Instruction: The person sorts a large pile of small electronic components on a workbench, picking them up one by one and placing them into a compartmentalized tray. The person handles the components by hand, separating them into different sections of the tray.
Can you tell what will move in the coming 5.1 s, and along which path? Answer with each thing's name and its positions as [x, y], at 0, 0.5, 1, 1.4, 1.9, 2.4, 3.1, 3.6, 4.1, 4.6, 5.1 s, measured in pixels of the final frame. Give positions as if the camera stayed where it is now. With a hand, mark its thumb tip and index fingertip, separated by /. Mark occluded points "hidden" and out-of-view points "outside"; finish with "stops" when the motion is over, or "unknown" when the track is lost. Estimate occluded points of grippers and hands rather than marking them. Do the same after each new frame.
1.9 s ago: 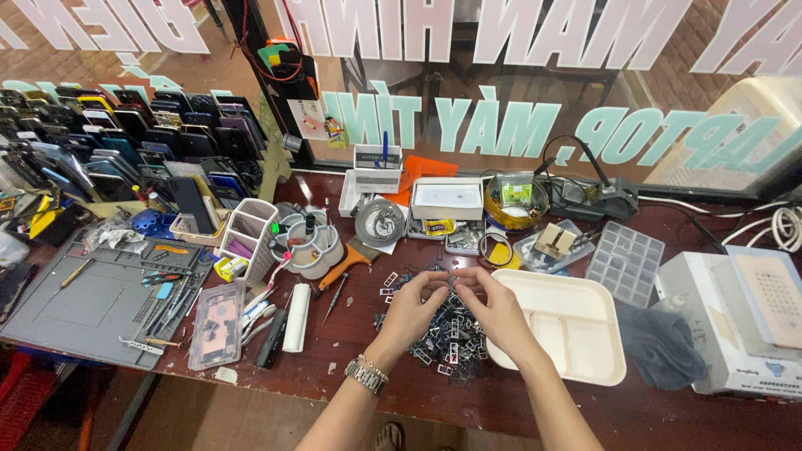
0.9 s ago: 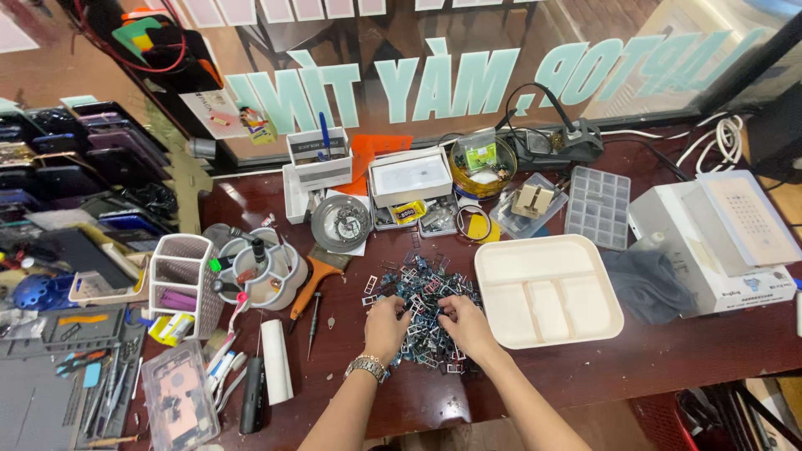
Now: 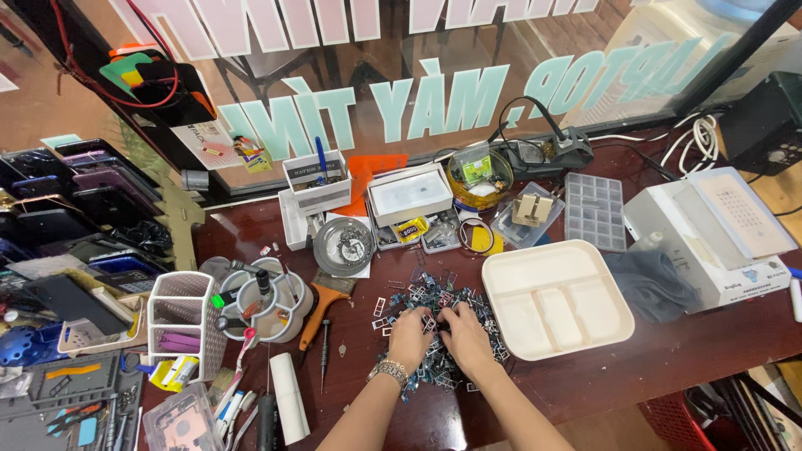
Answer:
black square camera cover: hidden hidden hidden hidden [429, 325] [480, 322] [556, 297] [544, 294] stops
left hand: [431, 335]/[428, 314] [429, 326]/[430, 321] [425, 346]/[414, 316] [418, 342]/[409, 326] [422, 329]/[417, 326] [476, 318]/[475, 316] [546, 301]/[543, 299] [548, 304]/[546, 301] [469, 308]/[466, 305] [417, 323]/[408, 311] [421, 316]/[420, 311]
right hand: [443, 336]/[441, 319] [450, 327]/[450, 320] [445, 357]/[444, 318] [450, 337]/[449, 324] [434, 332]/[431, 317] [487, 319]/[481, 314] [567, 294]/[566, 289] [554, 287]/[556, 287] [485, 305]/[483, 299] [429, 322]/[427, 307] [443, 316]/[442, 316]

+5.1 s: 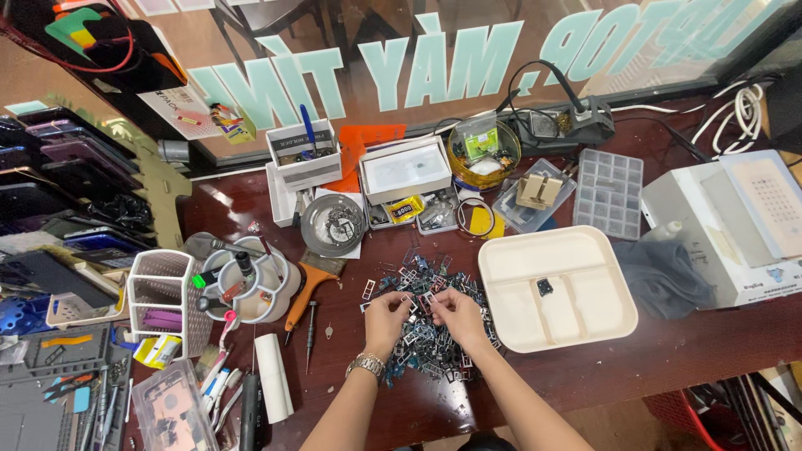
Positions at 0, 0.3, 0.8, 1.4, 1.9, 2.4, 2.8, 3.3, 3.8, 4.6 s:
pink SIM tray: [427, 299] [425, 303] [437, 304] [426, 310] [432, 302] [449, 304] [429, 304] [486, 296] [575, 299] [569, 279]
left hand: [409, 302]/[409, 296] [421, 304]/[420, 295] [426, 295]/[430, 294] [418, 300]/[419, 297] [428, 292]/[429, 290] [428, 304]/[419, 307] [418, 304]/[413, 308] [480, 296]/[478, 295] [567, 303]/[563, 301] [555, 296]/[552, 289]
right hand: [433, 302]/[432, 302] [435, 308]/[432, 305] [451, 297]/[443, 298] [437, 310]/[436, 304] [438, 302]/[436, 297] [452, 307]/[453, 306] [433, 309]/[432, 307] [486, 303]/[484, 296] [573, 306]/[572, 302] [578, 275]/[579, 276]

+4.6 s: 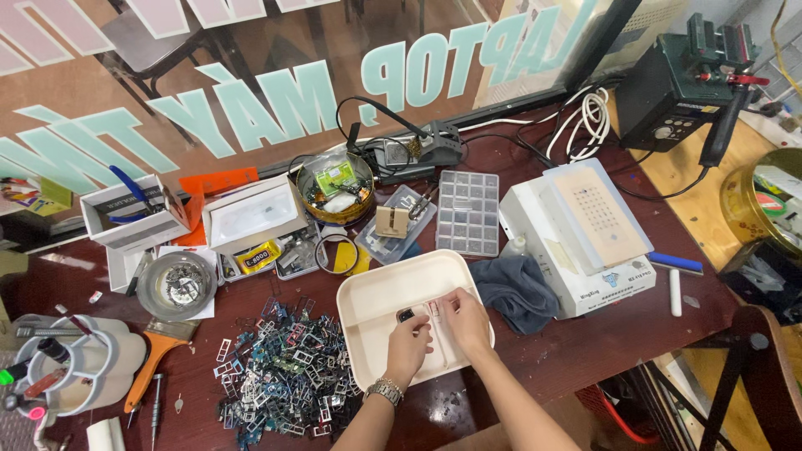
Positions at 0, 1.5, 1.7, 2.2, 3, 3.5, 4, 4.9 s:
green circuit board: hidden [289, 368] [289, 368] [294, 359] [300, 346] [373, 298] [358, 298] [366, 296]
left hand: [425, 326]/[427, 318] [278, 370]/[278, 363] [282, 382]/[272, 367] [281, 366]/[279, 359] [277, 347]/[278, 342] [350, 315]/[347, 303] [345, 314]/[346, 300] [305, 327]/[303, 317]
right hand: [444, 301]/[447, 302] [313, 357]/[314, 353] [300, 377]/[299, 360] [298, 362]/[302, 355] [310, 347]/[313, 347] [374, 303]/[380, 299] [367, 301]/[369, 295] [335, 318]/[338, 307]

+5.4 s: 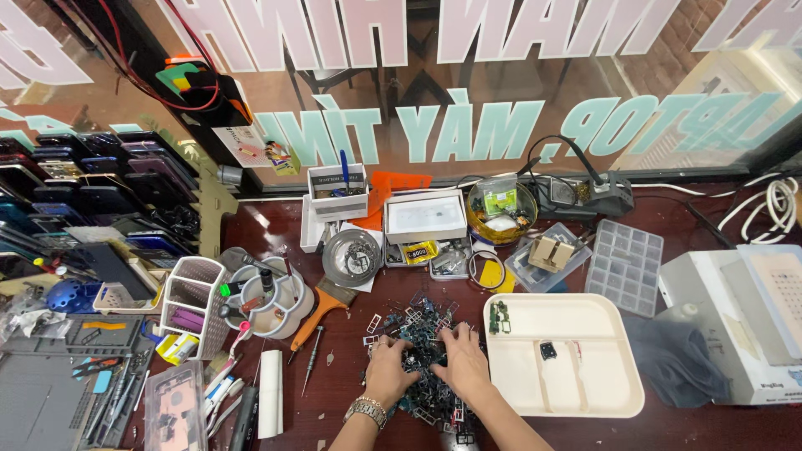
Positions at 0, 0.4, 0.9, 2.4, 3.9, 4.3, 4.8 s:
small green and silver circuit board: hidden hidden [433, 347] [492, 315] [501, 313] stops
black rectangular camera cover: hidden hidden hidden hidden [520, 347] [550, 346] [548, 349]
left hand: [418, 375]/[409, 345] [417, 368]/[416, 354] [425, 344]/[427, 340] [456, 326]/[452, 317] [511, 352]/[511, 344] [539, 374]/[550, 355] [542, 380]/[546, 359]
right hand: [435, 368]/[439, 335] [443, 359]/[445, 352] [441, 357]/[443, 350] [488, 319]/[488, 314] [523, 353]/[525, 344] [558, 352]/[562, 345] [562, 354]/[559, 339]

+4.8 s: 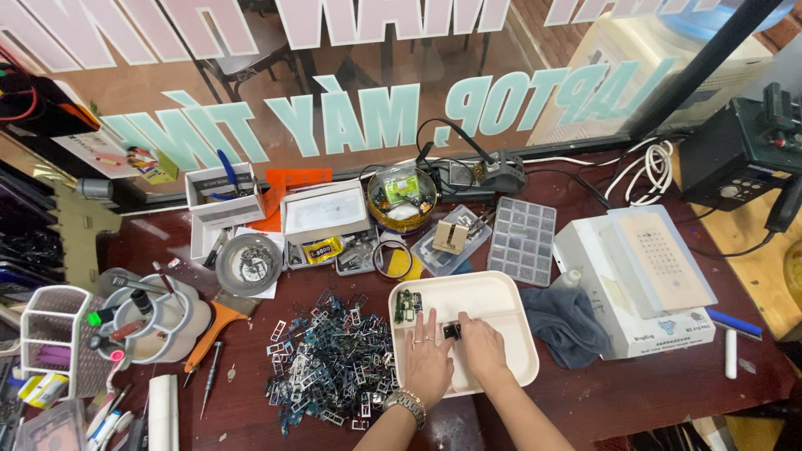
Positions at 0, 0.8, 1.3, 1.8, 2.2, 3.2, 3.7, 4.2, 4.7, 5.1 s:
blue SIM tray: hidden hidden hidden [328, 354] [350, 344] [491, 329] [487, 329] stops
left hand: [448, 363]/[452, 342] [313, 370]/[314, 362] [308, 379]/[305, 375] [330, 362]/[332, 356] [351, 346]/[356, 340] [477, 353]/[479, 328] [479, 341]/[471, 316] [371, 336]/[379, 324] [306, 352]/[311, 344] [301, 362]/[299, 357]
right hand: [468, 334]/[464, 320] [344, 376]/[340, 367] [327, 380]/[326, 369] [338, 357]/[336, 350] [361, 344]/[358, 336] [493, 332]/[497, 327] [483, 321]/[483, 320] [394, 331]/[393, 331] [339, 377]/[336, 353] [338, 364]/[338, 351]

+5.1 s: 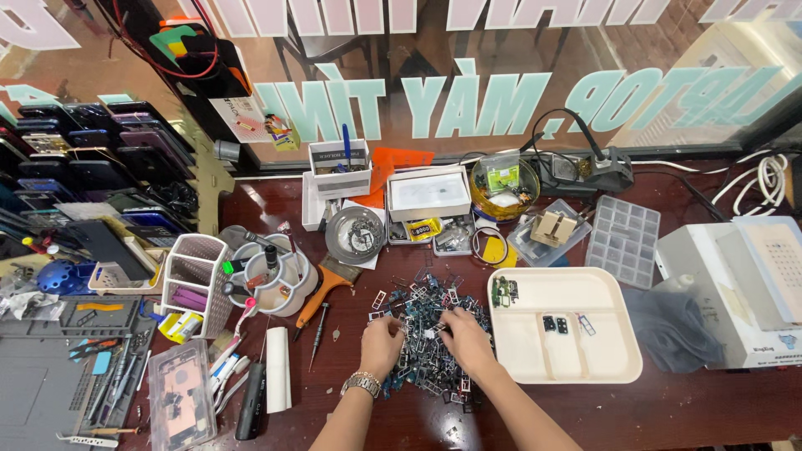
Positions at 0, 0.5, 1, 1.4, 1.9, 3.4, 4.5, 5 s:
white SIM tray: [430, 333] [430, 333] [430, 333] [445, 323] [462, 311] [598, 318] stops
left hand: [401, 330]/[398, 325] [407, 335]/[396, 335] [406, 330]/[398, 324] [425, 321]/[430, 333] [450, 310]/[454, 309] [574, 342]/[575, 322] [390, 330]/[386, 326] [394, 334]/[390, 332]
right hand: [441, 336]/[442, 325] [437, 354]/[435, 331] [430, 341]/[432, 323] [434, 335]/[436, 329] [464, 316]/[463, 316] [594, 319]/[599, 318] [427, 338]/[426, 328] [429, 342]/[421, 326]

